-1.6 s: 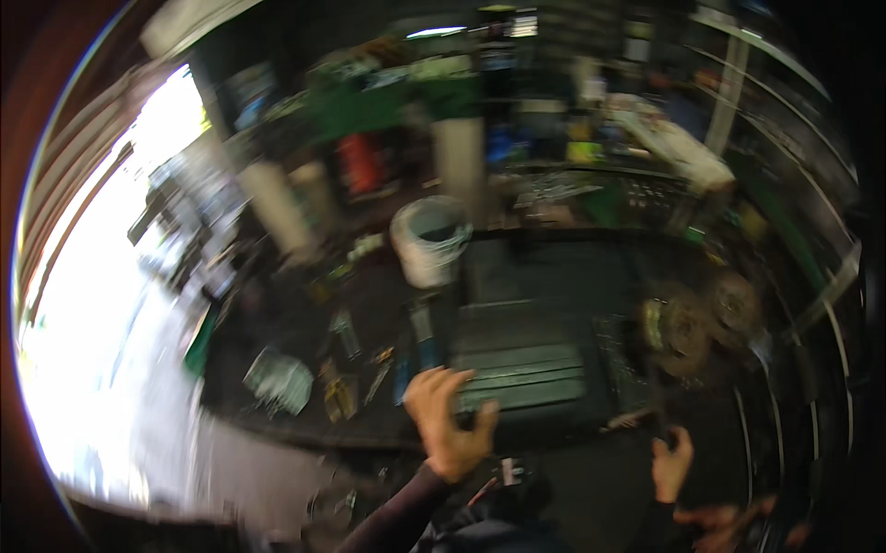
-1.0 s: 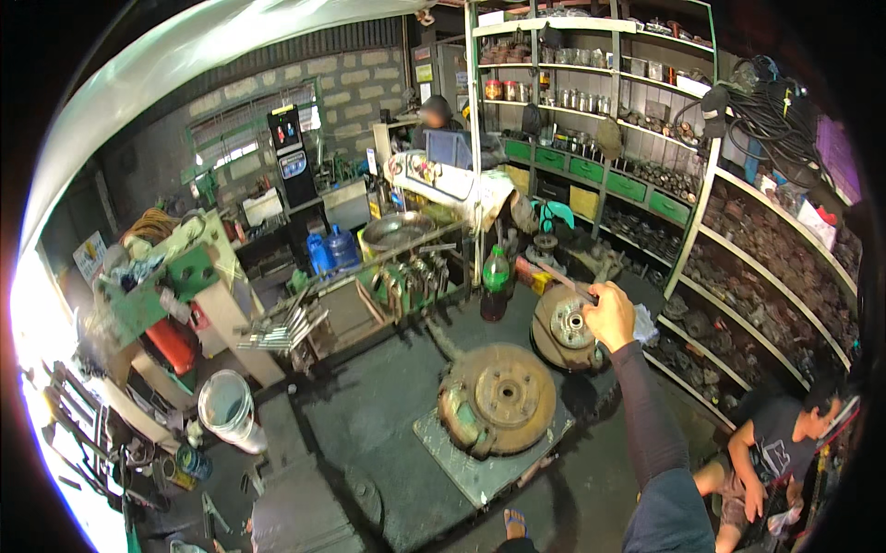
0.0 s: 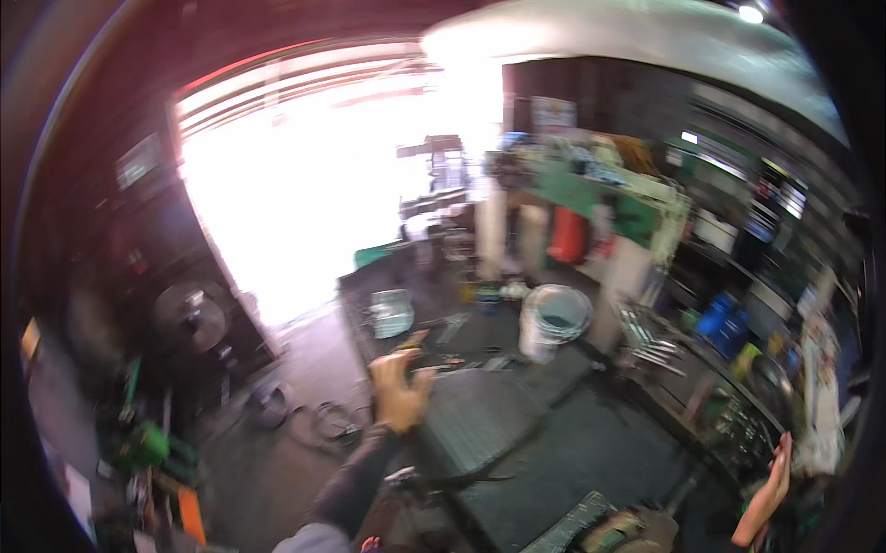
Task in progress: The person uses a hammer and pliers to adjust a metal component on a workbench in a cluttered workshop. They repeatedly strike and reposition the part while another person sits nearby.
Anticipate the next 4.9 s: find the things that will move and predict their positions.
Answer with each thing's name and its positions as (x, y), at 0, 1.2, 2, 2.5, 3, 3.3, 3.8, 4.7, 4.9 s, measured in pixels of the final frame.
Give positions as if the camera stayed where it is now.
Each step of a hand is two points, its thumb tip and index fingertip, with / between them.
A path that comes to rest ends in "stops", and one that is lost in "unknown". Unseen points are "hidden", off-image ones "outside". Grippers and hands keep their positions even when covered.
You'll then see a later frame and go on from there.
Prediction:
pale green and dark checked rag: (392, 312) (392, 312) (400, 306) (359, 246) (381, 278) (383, 287) (381, 314) (403, 295) hidden
left hand: (430, 373)/(414, 353) (276, 352)/(297, 355) (332, 297)/(335, 301) (355, 264)/(370, 278) (392, 298)/(389, 304) (385, 291)/(393, 293) (386, 304)/(391, 313) (395, 301)/(412, 280) (394, 319)/(413, 307)
right hand: (783, 458)/(788, 440) (304, 380)/(310, 364) (416, 316)/(419, 318) (365, 242)/(364, 253) (356, 268)/(370, 272) (374, 293)/(385, 290) (399, 292)/(408, 291) (389, 335)/(386, 340) (380, 366)/(382, 371)

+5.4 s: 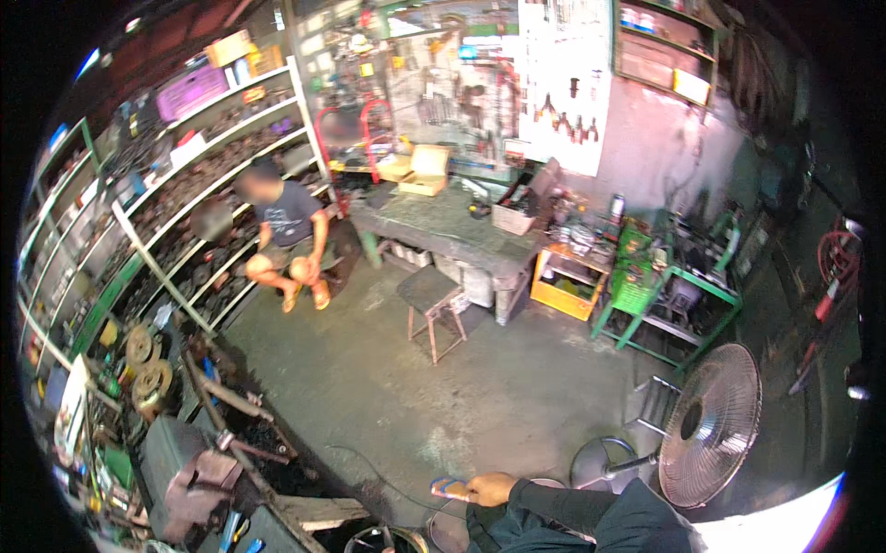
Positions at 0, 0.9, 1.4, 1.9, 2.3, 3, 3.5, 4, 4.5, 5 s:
white and blue spray can: (616, 209) (616, 209) (616, 209) (616, 209) (616, 209) (622, 214) (643, 199) (627, 213) stops
left hand: outside/(397, 551) (468, 340)/(465, 342) (466, 312)/(462, 316) (489, 279)/(487, 281) (507, 265)/(505, 270) (522, 250)/(520, 258) (520, 252)/(520, 261) (515, 254)/(513, 263) (512, 266)/(512, 277) (515, 272)/(510, 279)
right hand: (468, 498)/(469, 493) (589, 428)/(591, 433) (590, 357)/(586, 362) (596, 279)/(595, 283) (618, 226)/(624, 228) (617, 221)/(628, 218) (638, 204)/(649, 206) (622, 217)/(634, 215) (596, 224)/(600, 223) (573, 243)/(570, 243)

